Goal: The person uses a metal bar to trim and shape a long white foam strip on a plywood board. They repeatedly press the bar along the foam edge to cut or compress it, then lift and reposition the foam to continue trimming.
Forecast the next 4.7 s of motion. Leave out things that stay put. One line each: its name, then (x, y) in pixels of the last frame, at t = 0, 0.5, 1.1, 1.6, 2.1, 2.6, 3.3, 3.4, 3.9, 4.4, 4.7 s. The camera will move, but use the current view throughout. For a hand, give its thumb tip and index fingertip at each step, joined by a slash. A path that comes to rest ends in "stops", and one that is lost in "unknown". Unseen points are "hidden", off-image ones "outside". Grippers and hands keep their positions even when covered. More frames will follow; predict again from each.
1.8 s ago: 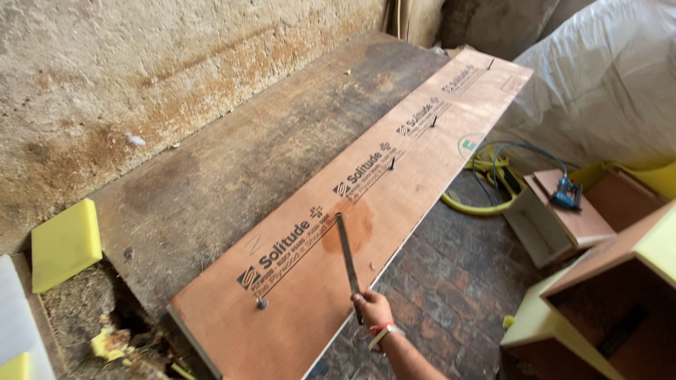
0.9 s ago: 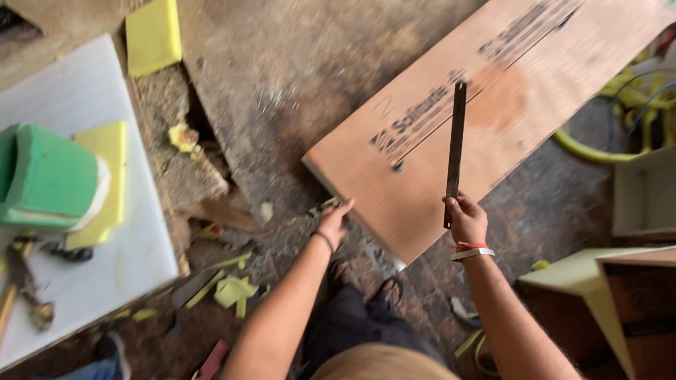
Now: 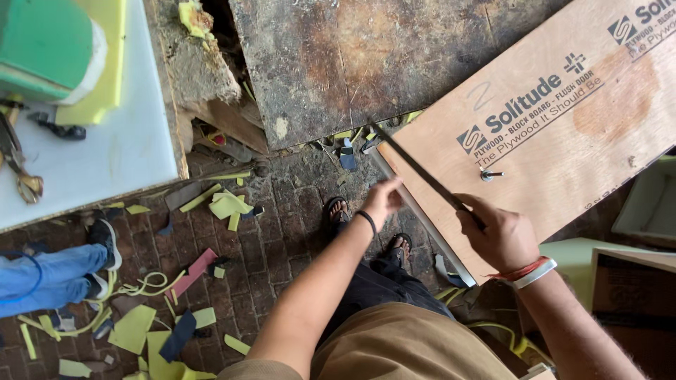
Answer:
steel ruler blade: (426, 175) (411, 177) (424, 185) (426, 202) (427, 220) (437, 243) (413, 219) (413, 219) (417, 217) (394, 179) (423, 227)
long foam-faced plywood board: (555, 132) (535, 167) stops
narrow white foam strip: (425, 218) (425, 218) (425, 218) (425, 218) (425, 218) (425, 218) (425, 218) (425, 218) (412, 201) (401, 181) (402, 188)
left hand: (403, 176)/(404, 181) (382, 150)/(384, 147) (387, 154)/(388, 154) (383, 157)/(384, 155) (379, 163)/(382, 167) (390, 176)/(386, 190) (412, 198)/(397, 207) (411, 199)/(397, 210) (405, 173)/(396, 179) (409, 172)/(379, 164) (407, 174)/(385, 171)
right hand: (460, 214)/(459, 194) (448, 209)/(436, 192) (457, 214)/(445, 197) (465, 238)/(453, 217) (460, 259)/(455, 251) (481, 294)/(460, 262) (432, 249)/(429, 236) (437, 251)/(425, 226) (447, 263)/(436, 247) (426, 226)/(416, 205) (461, 285)/(449, 254)

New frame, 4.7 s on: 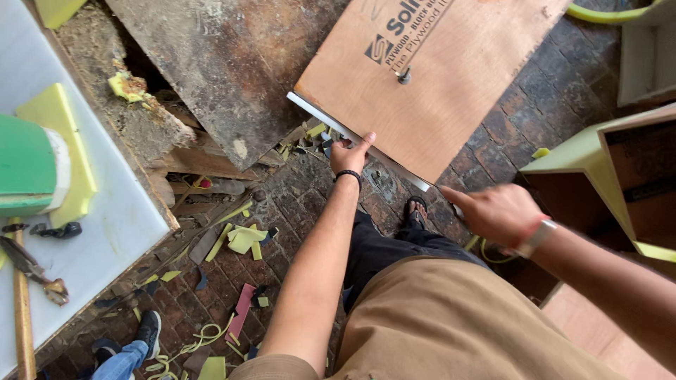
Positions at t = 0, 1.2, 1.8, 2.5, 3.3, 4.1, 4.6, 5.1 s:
steel ruler blade: (407, 172) (402, 171) (401, 174) (430, 192) (412, 182) (481, 183) (502, 165) (495, 145)
narrow white foam strip: (357, 141) (358, 140) (357, 142) (360, 145) (359, 148) (358, 168) (411, 192) (358, 165)
left hand: (375, 131)/(356, 139) (379, 140)/(380, 156) (375, 144)/(374, 155) (374, 140)/(373, 150) (374, 141)/(372, 150) (381, 163)/(377, 170) (407, 171)/(403, 171) (348, 135)/(349, 139)
right hand: (464, 211)/(442, 186) (453, 205)/(436, 190) (446, 200)/(431, 190) (475, 220)/(461, 211) (463, 206)/(455, 209) (502, 207)/(503, 191) (521, 197)/(525, 183) (519, 181)/(522, 166)

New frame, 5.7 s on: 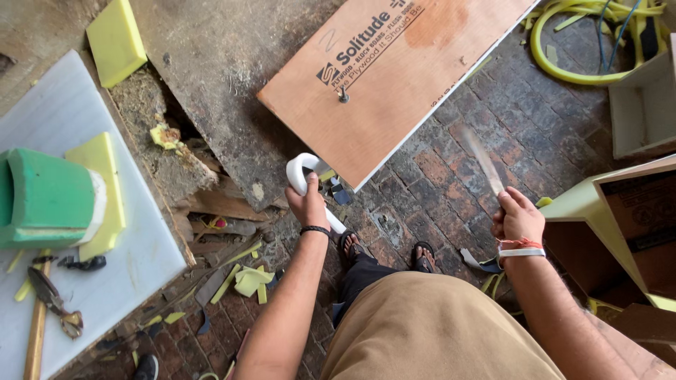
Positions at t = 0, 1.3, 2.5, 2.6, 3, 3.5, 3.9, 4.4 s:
steel ruler blade: (486, 167) (583, 142) outside outside outside outside outside outside
long foam-faced plywood board: (391, 69) (391, 69) (391, 69) (391, 69) (391, 69) (391, 69) (391, 69) outside
narrow white foam strip: (306, 182) (395, 94) outside outside outside outside hidden hidden
left hand: (314, 175)/(304, 178) (406, 117)/(400, 119) outside outside outside outside outside outside
right hand: (502, 192)/(503, 186) (544, 151)/(536, 156) (652, 37)/(638, 44) (669, 31)/(656, 37) outside outside outside outside

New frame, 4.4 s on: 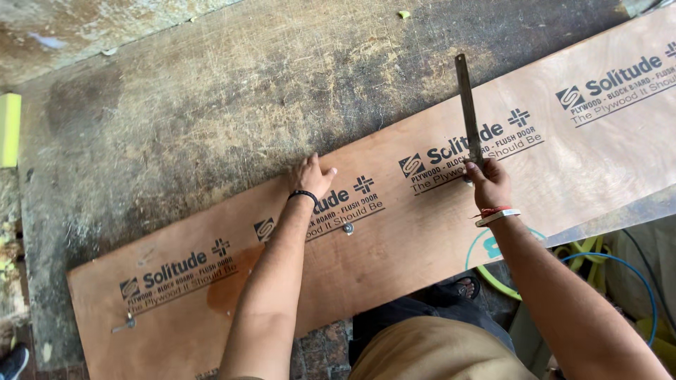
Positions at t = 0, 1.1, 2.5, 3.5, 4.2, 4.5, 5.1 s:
steel ruler blade: (468, 114) (540, 62) (502, 160) (449, 158) (432, 181) (545, 123) (606, 91)
long foam-faced plywood board: (391, 211) (377, 161) (349, 175) (341, 219) (417, 188) (432, 175) (446, 175)
left hand: (336, 168)/(315, 150) (306, 121)/(258, 128) (288, 273)/(255, 244) (349, 162)/(328, 136) (346, 127)/(328, 147) (377, 141)/(339, 118) (505, 162)/(463, 111)
right hand: (468, 162)/(467, 164) (502, 122)/(492, 128) (457, 220)/(447, 222) (456, 218)/(454, 224) (436, 234)/(435, 243) (531, 181)/(523, 190) (630, 112)/(614, 135)

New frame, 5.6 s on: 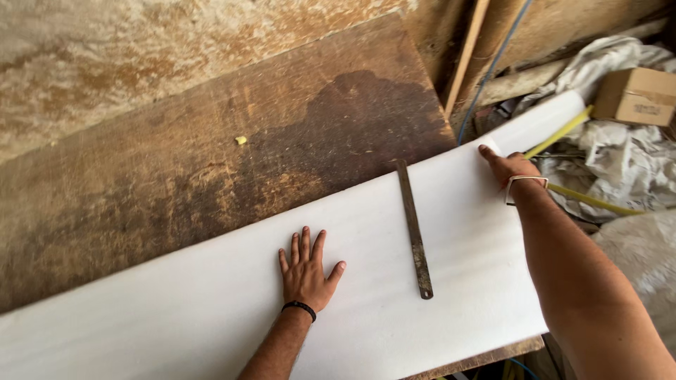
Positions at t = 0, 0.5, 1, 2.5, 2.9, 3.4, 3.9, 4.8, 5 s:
steel ruler blade: (414, 229) (414, 229) (414, 229) (414, 229) (414, 229) (409, 222) (453, 214) (504, 192) (495, 163)
left hand: (343, 262)/(321, 231) (341, 258)/(320, 227) (334, 254)/(316, 224) (388, 253)/(341, 231) (389, 250)/(339, 228) (389, 253)/(355, 241) (424, 253)/(419, 245) (456, 189)/(429, 161) (455, 192)/(429, 162)
right hand: (484, 150)/(510, 171) (483, 145)/(502, 163) (523, 224)/(548, 242) (459, 185)/(481, 144) (499, 227)/(490, 206) (549, 312)/(531, 267) (550, 276)/(539, 249) (488, 213)/(476, 216) (484, 202)/(467, 198)

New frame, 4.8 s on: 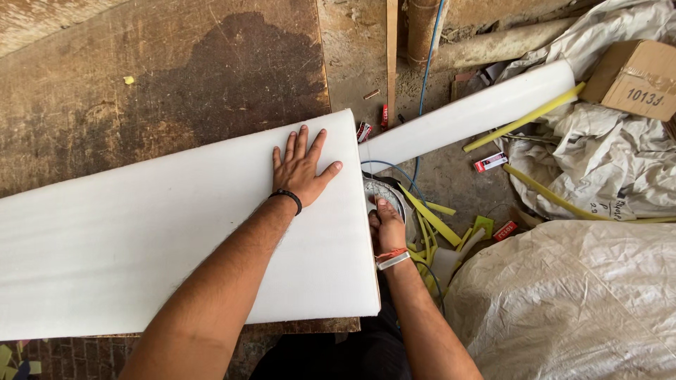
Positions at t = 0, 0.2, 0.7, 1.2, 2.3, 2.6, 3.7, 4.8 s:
steel ruler blade: (371, 177) (359, 143) (359, 148) (359, 149) (357, 139) (354, 123) (359, 170) (361, 163)
left hand: (340, 166)/(322, 129) (340, 168)/(323, 130) (337, 174)/(323, 134) (335, 174)/(322, 134) (335, 174)/(322, 135) (335, 175)/(321, 135) (333, 174)/(321, 135) (326, 179)/(322, 150)
right hand: (380, 196)/(368, 198) (373, 184)/(359, 177) (372, 196)/(364, 187) (370, 198)/(361, 189) (369, 189)/(359, 181) (367, 178)/(359, 171) (372, 223)/(364, 215) (409, 217)/(405, 205)

